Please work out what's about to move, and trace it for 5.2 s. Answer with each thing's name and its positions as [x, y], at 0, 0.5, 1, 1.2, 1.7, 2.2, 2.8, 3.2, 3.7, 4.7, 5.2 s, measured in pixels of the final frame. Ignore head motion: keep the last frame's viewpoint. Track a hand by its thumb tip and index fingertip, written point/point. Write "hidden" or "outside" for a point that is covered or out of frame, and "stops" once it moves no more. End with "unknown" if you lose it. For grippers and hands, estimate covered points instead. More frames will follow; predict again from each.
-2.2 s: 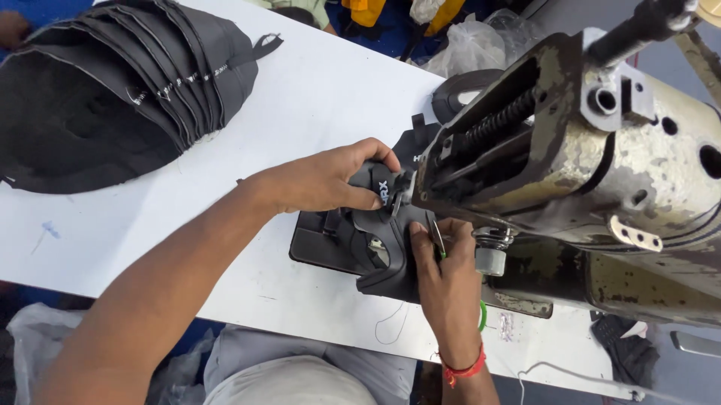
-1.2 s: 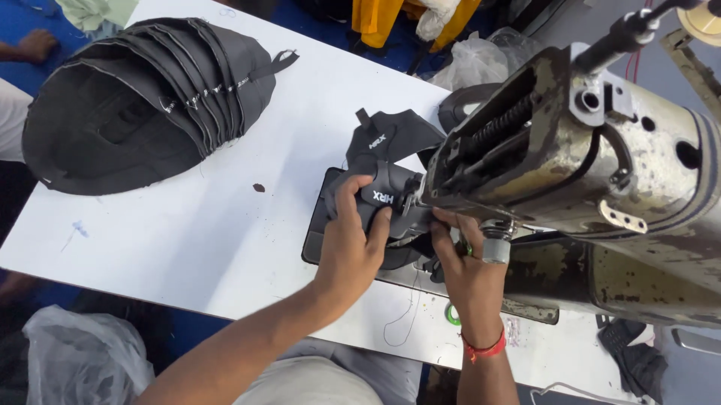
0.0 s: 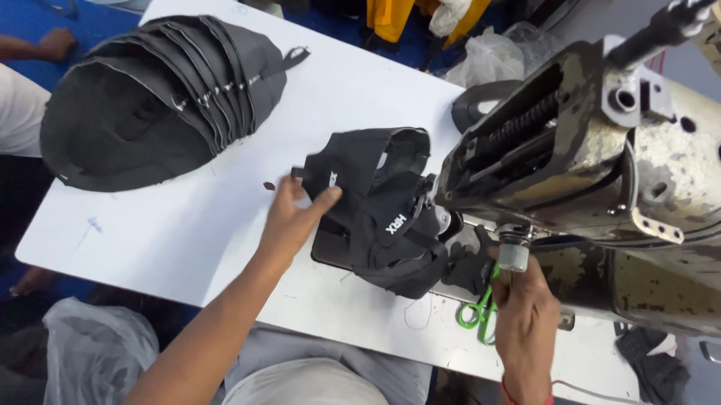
black shoe upper with HRX logo: [358, 163] [355, 143] [360, 132] [359, 66] [372, 57] stops
green-handled thread snips: [430, 238] [393, 228] [352, 203] [397, 250] [489, 250] [457, 239] [468, 246] [464, 242] [473, 247] [483, 252] [481, 244]
left hand: [335, 190]/[305, 173] [335, 183]/[309, 181] [323, 172]/[299, 164] [321, 137]/[291, 77] [376, 253]/[398, 204] [397, 229]/[388, 216] [396, 235]/[392, 219] [398, 235]/[392, 218] [400, 232]/[390, 219] stops
right hand: [519, 268]/[499, 252] [377, 234]/[411, 229] [352, 205]/[380, 204] [372, 239]/[406, 231] [464, 253]/[460, 234] [423, 244]/[424, 242] [435, 244]/[434, 233] [432, 244]/[427, 234] [433, 248]/[435, 231] [459, 241]/[451, 228] [446, 237]/[446, 235]

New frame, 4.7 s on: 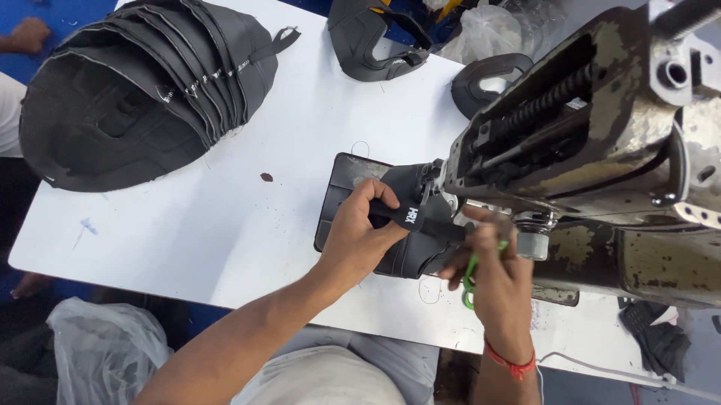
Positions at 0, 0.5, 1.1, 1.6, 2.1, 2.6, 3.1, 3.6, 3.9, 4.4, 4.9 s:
black shoe upper with HRX logo: [410, 222] [409, 222] [405, 223] [400, 211] [404, 196] [405, 195] [415, 190] [409, 171] [407, 172] [387, 201] [394, 208]
green-handled thread snips: [496, 239] [494, 230] [487, 232] [476, 229] [475, 207] [450, 278] [430, 286] [456, 249] [471, 241] hidden hidden
left hand: [414, 220]/[393, 208] [414, 219]/[392, 209] [405, 222]/[388, 185] [406, 213]/[408, 207] [408, 193]/[407, 187] [409, 212]/[410, 174] [415, 206]/[407, 157] [413, 184]/[402, 145] [412, 187]/[397, 150] [389, 241]/[386, 274] [395, 180]/[388, 148]
right hand: [471, 228]/[461, 215] [456, 224]/[456, 222] [441, 226]/[451, 206] [434, 224]/[445, 206] [440, 201]/[443, 209] [429, 250]/[444, 232] [409, 263]/[420, 234] [430, 225]/[437, 199] [440, 221]/[447, 196] [436, 245]/[450, 218] [449, 244]/[428, 213]

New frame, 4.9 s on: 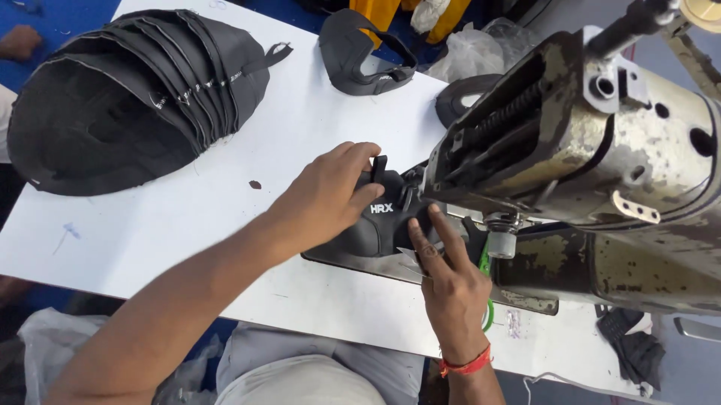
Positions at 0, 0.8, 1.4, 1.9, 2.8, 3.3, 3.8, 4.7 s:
black shoe upper with HRX logo: [377, 217] [387, 218] [392, 204] [390, 180] [389, 167] stops
black shoe upper with pull strap: hidden hidden hidden hidden hidden [78, 140] [161, 191] [334, 300]
green-handled thread snips: hidden hidden hidden hidden hidden hidden [490, 248] [481, 331]
left hand: [378, 191]/[373, 161] [387, 220]/[397, 184] [397, 189]/[420, 163] [411, 172]/[430, 164] [365, 142]/[368, 85] [67, 151]/[1, 115] unknown
right hand: [430, 253]/[410, 223] [432, 231]/[423, 210] [434, 222]/[434, 205] [434, 226]/[435, 205] [466, 256]/[474, 259] [444, 251]/[466, 250] [461, 255]/[468, 247] [452, 327]/[448, 327]

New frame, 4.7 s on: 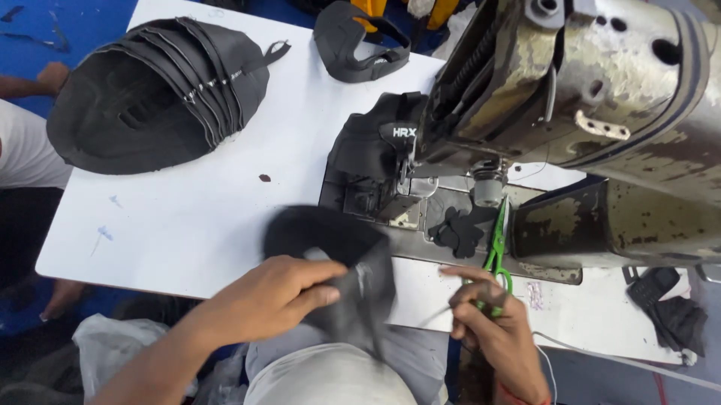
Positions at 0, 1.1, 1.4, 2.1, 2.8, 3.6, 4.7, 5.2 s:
black shoe upper with pull strap: [336, 276] [424, 296] [424, 294] [412, 284] [407, 284] [406, 284] [396, 231] [393, 221]
green-handled thread snips: [487, 301] [473, 341] [468, 335] [488, 283] [473, 266] [474, 262] [455, 202] [460, 196]
small black HRX logo patch: [439, 313] [424, 316] [425, 312] [418, 289] [409, 286] [410, 285] [395, 227] [394, 217]
left hand: [336, 286]/[338, 267] [411, 300]/[414, 280] [416, 295]/[416, 282] [417, 271]/[406, 265] [409, 271]/[395, 269] [405, 274]/[380, 271] [392, 217]/[393, 223] [390, 203]/[395, 207]
right hand: [458, 301]/[454, 302] [435, 322]/[446, 317] [437, 317]/[447, 313] [463, 275]/[476, 243] [419, 288]/[447, 256] [418, 286]/[450, 249] [413, 237]/[443, 191] [408, 223]/[438, 185]

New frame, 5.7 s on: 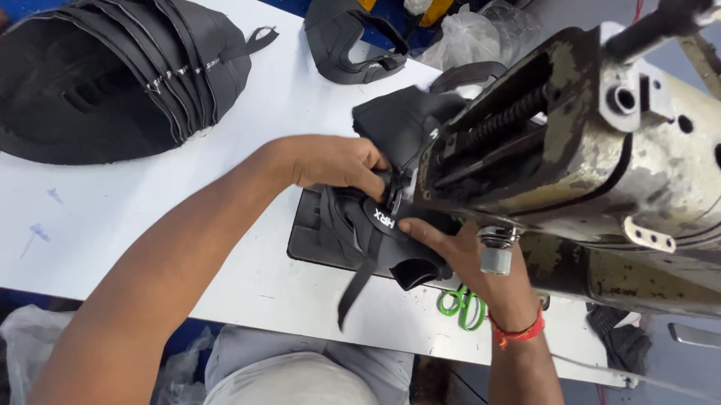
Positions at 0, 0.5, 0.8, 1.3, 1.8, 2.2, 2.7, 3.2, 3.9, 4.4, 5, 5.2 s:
black shoe upper with HRX logo: [403, 121] [403, 121] [403, 121] [403, 121] [403, 121] [403, 121] [403, 121] [403, 121] [314, 137] [269, 73] [238, 72] [241, 76]
black shoe upper with pull strap: [385, 231] [384, 229] [378, 234] [382, 232] [386, 223] [388, 214] [386, 209] [389, 204] [354, 250] stops
green-handled thread snips: [448, 226] [443, 224] [441, 222] [442, 227] [443, 231] hidden hidden hidden hidden [445, 298] [354, 203] [359, 192]
small black HRX logo patch: [386, 214] [380, 210] [373, 213] [378, 202] [388, 188] [383, 187] [377, 190] [385, 173] [371, 216] [371, 216] hidden hidden
left hand: [382, 202]/[385, 201] [353, 196]/[356, 173] [378, 229]/[367, 188] [370, 208]/[368, 163] [376, 206]/[384, 168] [376, 206]/[362, 173] [369, 210]/[351, 171] [375, 188]/[375, 153] [303, 219]/[325, 163] [262, 172]/[297, 149] [250, 194]/[286, 155] [258, 202]/[290, 163]
right hand: [412, 242]/[419, 217] [452, 232]/[398, 212] [450, 233]/[398, 213] [394, 228]/[426, 213] [422, 228]/[435, 208] [430, 199]/[427, 184] [437, 201]/[438, 176] [456, 224]/[438, 193] [514, 278]/[483, 278] [426, 294]/[450, 282] [344, 201]/[386, 208] [342, 193]/[381, 204]

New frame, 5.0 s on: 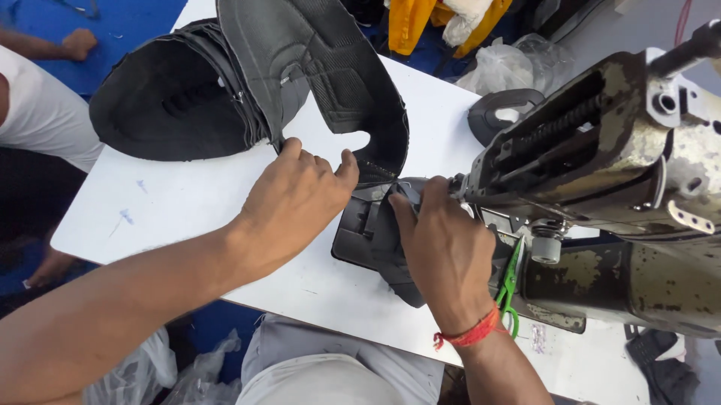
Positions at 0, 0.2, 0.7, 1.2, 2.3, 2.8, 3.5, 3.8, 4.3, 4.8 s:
black shoe upper with HRX logo: [318, 79] [320, 82] [312, 51] [364, 50] stops
black shoe upper with pull strap: [397, 239] [397, 239] [397, 239] [419, 233] [418, 237] [418, 236] [415, 234] stops
green-handled thread snips: [403, 198] [407, 188] [455, 227] [494, 258] [477, 247] [480, 245] [481, 241] [490, 255] [493, 244] [489, 244]
small black HRX logo patch: hidden hidden hidden [417, 217] [424, 225] stops
left hand: [311, 186]/[345, 153] [317, 193]/[348, 160] [329, 148]/[360, 118] [392, 239]/[407, 181] [426, 240]/[414, 215] [409, 223]/[403, 200] [420, 228]/[419, 229] [422, 230]/[413, 235] [420, 230]/[420, 228] [421, 233]/[415, 235]
right hand: [395, 196]/[431, 204] [392, 189]/[427, 201] [379, 195]/[409, 203] [476, 264]/[469, 253] [449, 230]/[466, 238] [449, 239]/[448, 232] [449, 238]/[446, 232] [483, 239]/[468, 233] [458, 238]/[455, 234] [453, 237]/[460, 221]

